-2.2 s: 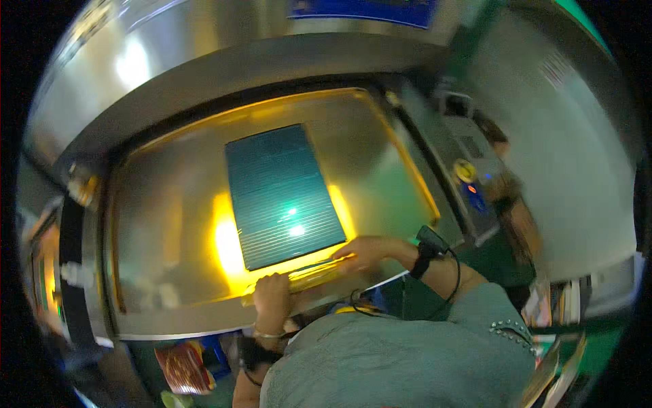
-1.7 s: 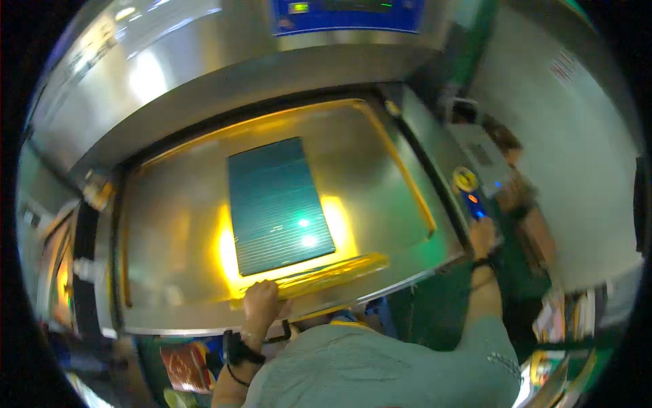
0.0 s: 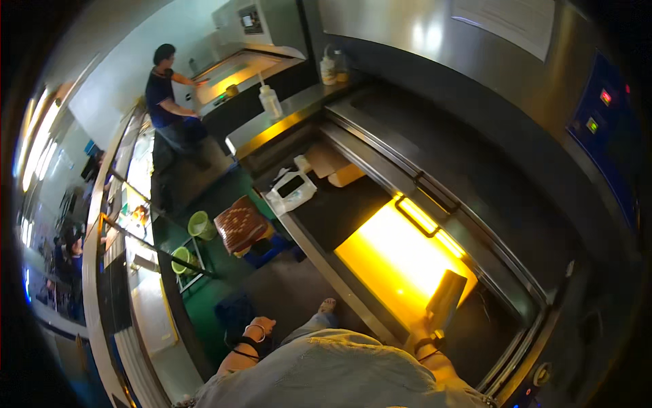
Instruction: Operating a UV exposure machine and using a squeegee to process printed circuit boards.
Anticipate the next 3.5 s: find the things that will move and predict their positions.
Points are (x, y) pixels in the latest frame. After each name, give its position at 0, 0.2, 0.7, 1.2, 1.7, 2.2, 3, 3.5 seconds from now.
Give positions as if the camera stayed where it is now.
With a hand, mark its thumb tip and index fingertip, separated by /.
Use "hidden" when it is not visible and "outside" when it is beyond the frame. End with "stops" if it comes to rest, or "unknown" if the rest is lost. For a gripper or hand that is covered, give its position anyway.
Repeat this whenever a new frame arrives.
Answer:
yellow squeegee: (441, 309) (428, 311) (428, 311) hidden hidden hidden hidden hidden
green circuit board with horizontal bands: hidden hidden (351, 140) (351, 140) (351, 140) (351, 140) (401, 193) (382, 195)
lower exposure frame lid with black handle: (418, 211) (418, 211) (415, 191) (409, 193) (400, 187) (387, 137) (418, 81) (418, 81)
left hand: (280, 323)/(278, 323) (300, 289)/(298, 293) (354, 252)/(355, 257) (349, 280)/(349, 280) (329, 258)/(336, 265) (340, 190)/(356, 194) (343, 198)/(339, 200) (327, 219)/(323, 223)
right hand: (424, 318)/(429, 316) (422, 294)/(428, 283) (382, 285)/(392, 269) (358, 300)/(364, 297) (343, 307)/(350, 300) (409, 222)/(424, 197) (402, 262)/(415, 264) (417, 267)/(423, 263)

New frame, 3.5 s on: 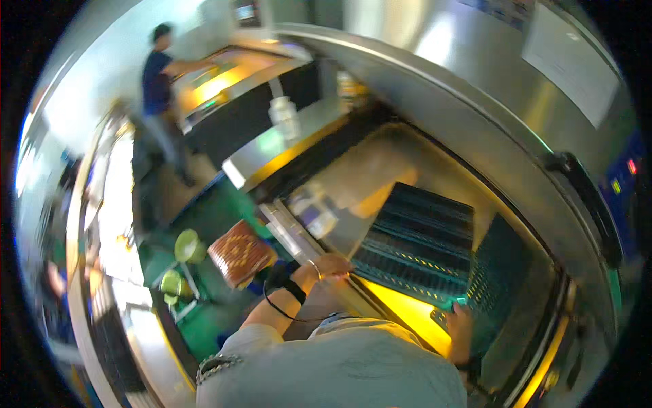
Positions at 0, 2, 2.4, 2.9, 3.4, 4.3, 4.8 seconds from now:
green circuit board with horizontal bands: (416, 245) hidden hidden hidden hidden (119, 379) (119, 379)
dark green circuit board with slots: (499, 275) (499, 275) (507, 304) (517, 331) outside hidden hidden
left hand: (348, 267)/(342, 271) (277, 299)/(278, 294) (432, 296)/(426, 294) (422, 328)/(413, 330) (408, 327)/(427, 320) (416, 347)/(432, 344) outside
right hand: (446, 311)/(451, 305) (464, 347)/(466, 347) (479, 354)/(478, 360) (472, 358)/(467, 344) outside outside unknown

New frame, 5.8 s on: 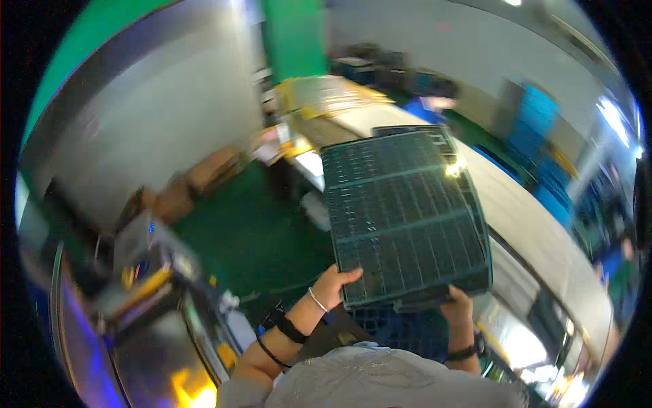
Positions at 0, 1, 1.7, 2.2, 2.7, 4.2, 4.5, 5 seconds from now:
green circuit board with rows of holes: (402, 214) outside outside outside stops
green circuit board with eight rectangles: (440, 294) (190, 369) (177, 383) (173, 387) (177, 390) stops
lower exposure frame lid with black handle: (81, 342) (81, 342) (81, 342) (81, 342) hidden outside outside outside
left hand: (358, 270)/(362, 261) outside outside unknown
right hand: (448, 292)/(444, 282) (229, 362)/(222, 362) (201, 361)/(194, 354) (186, 369)/(177, 371) unknown

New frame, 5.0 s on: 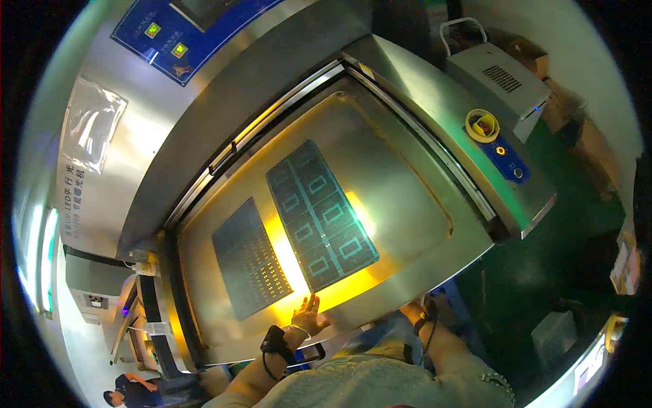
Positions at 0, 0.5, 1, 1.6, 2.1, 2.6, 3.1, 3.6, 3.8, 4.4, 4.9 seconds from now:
yellow squeegee: hidden (414, 319) (418, 303) (467, 331) (367, 279) (372, 292) stops
left hand: (331, 323)/(316, 298) (333, 323)/(322, 294) (342, 317)/(328, 287) (350, 314)/(331, 289) (293, 316)/(280, 311) (274, 328)/(271, 327) stops
right hand: (398, 293)/(401, 284) (408, 323)/(424, 301) (416, 307)/(422, 301) (451, 370)/(459, 362) (399, 263)/(390, 258) (385, 302)/(369, 285) (379, 305)/(366, 283) (384, 301)/(366, 285) stops

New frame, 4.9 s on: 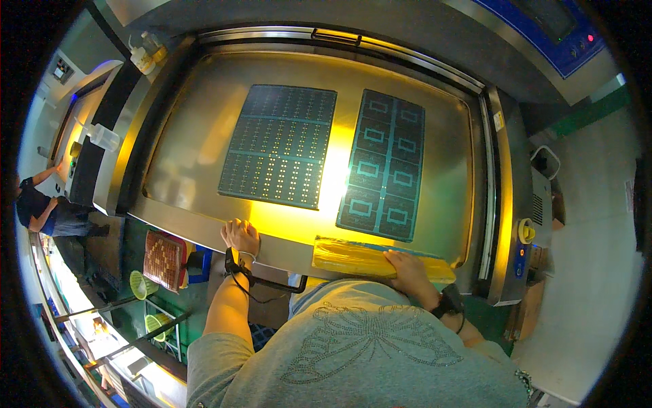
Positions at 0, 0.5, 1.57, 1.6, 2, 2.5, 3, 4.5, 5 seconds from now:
yellow squeegee: (383, 260) (387, 263) (355, 200) (345, 213) (295, 98) (250, 143) (276, 228) (363, 266) (382, 231)
left hand: (250, 225)/(246, 224) (249, 227)/(245, 226) (228, 221)/(224, 217) (219, 216)/(214, 211) (194, 215)/(185, 205) (197, 207)/(178, 198) (272, 239)/(268, 229) (291, 286)/(285, 275) (270, 312)/(262, 304)
right hand: (393, 277)/(388, 253) (396, 280)/(386, 258) (375, 200)/(366, 189) (364, 220)/(350, 206) (330, 107)/(326, 100) (289, 154)/(291, 152) (328, 240)/(330, 230) (379, 276)/(384, 272) (371, 250)/(375, 250)

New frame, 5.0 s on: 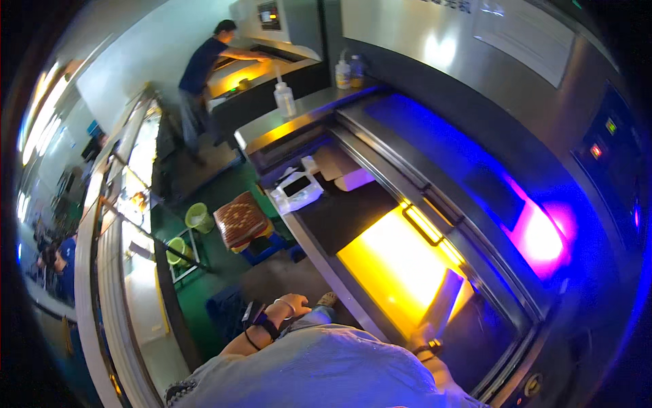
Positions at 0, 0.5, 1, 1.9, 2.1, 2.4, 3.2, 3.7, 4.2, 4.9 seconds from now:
yellow squeegee: (440, 308) (424, 301) (424, 301) hidden hidden hidden hidden hidden hidden hidden
green circuit board with fine grid: hidden (469, 200) (469, 200) (469, 200) (469, 200) (469, 200) (454, 232) (456, 250) outside outside
upper exposure frame lid with black handle: (453, 173) (453, 173) (430, 183) (443, 157) (461, 132) (486, 103) (511, 124) stops
left hand: (310, 311)/(306, 303) (332, 266)/(330, 261) (359, 245)/(359, 249) (343, 193)/(367, 195) (379, 144)/(393, 141) (383, 212)/(384, 218) (388, 223)/(381, 224) (387, 258)/(376, 257) (387, 261)/(409, 262) (392, 271)/(406, 267)
right hand: (417, 325)/(420, 328) (420, 261)/(425, 252) (385, 270)/(388, 272) (395, 236)/(401, 221) (455, 174)/(466, 139) (490, 68)/(502, 48) (457, 296)/(455, 300) (445, 283)/(442, 282) outside outside

